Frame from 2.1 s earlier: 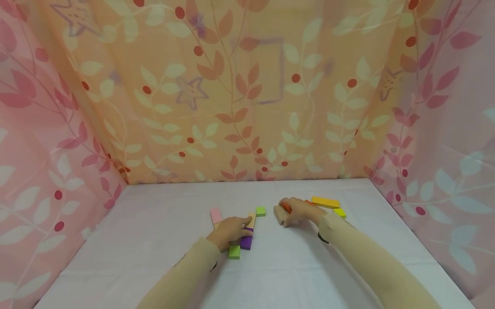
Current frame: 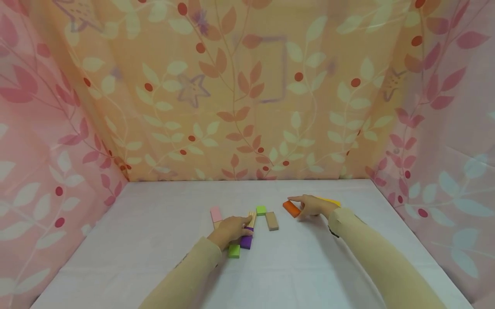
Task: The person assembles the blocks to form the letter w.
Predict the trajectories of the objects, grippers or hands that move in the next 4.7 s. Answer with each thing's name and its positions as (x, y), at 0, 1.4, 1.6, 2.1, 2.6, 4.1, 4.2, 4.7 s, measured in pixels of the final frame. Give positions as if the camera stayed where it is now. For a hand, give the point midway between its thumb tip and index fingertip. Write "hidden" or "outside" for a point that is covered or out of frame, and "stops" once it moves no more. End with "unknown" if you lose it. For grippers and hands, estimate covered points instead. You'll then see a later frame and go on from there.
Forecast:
orange rectangular block: (292, 209) (292, 214) (292, 218) (287, 232) (282, 241) (277, 238) stops
left hand: (252, 227) (251, 227) (251, 227) (251, 227) (251, 227) (252, 228) (251, 230) (269, 225)
right hand: (292, 210) (293, 217) (292, 220) (287, 236) (280, 244) (280, 239) (285, 237) (316, 222)

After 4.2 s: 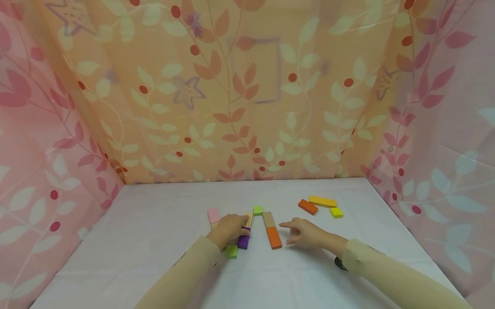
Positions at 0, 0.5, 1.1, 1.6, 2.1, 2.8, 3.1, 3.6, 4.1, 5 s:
small yellow square block: (336, 212) (336, 212) (336, 212) (337, 213) (335, 216) (325, 228) (317, 238) (302, 249) (292, 253) (288, 250)
left hand: (248, 230) (266, 225) (270, 230) stops
right hand: (282, 236) (313, 221) (334, 214) (339, 216) (338, 219) (327, 234) (319, 242) (306, 254) (294, 257) (293, 250)

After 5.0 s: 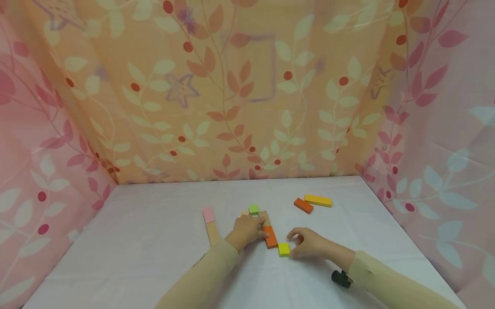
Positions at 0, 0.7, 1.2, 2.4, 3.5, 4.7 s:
long yellow block: (318, 200) (318, 200) (318, 200) (323, 198) (304, 218) (293, 229)
right hand: (289, 249) (319, 208) (329, 201) (334, 198) (309, 209) (294, 221)

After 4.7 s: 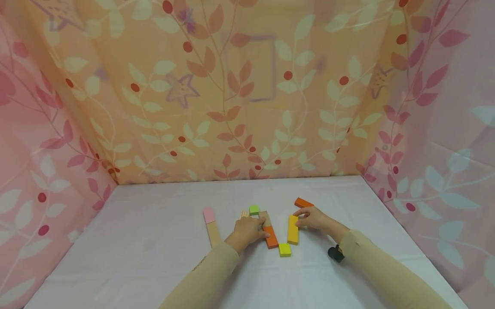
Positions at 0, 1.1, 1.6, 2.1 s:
right hand: (294, 222) (311, 205) (310, 209) (311, 204)

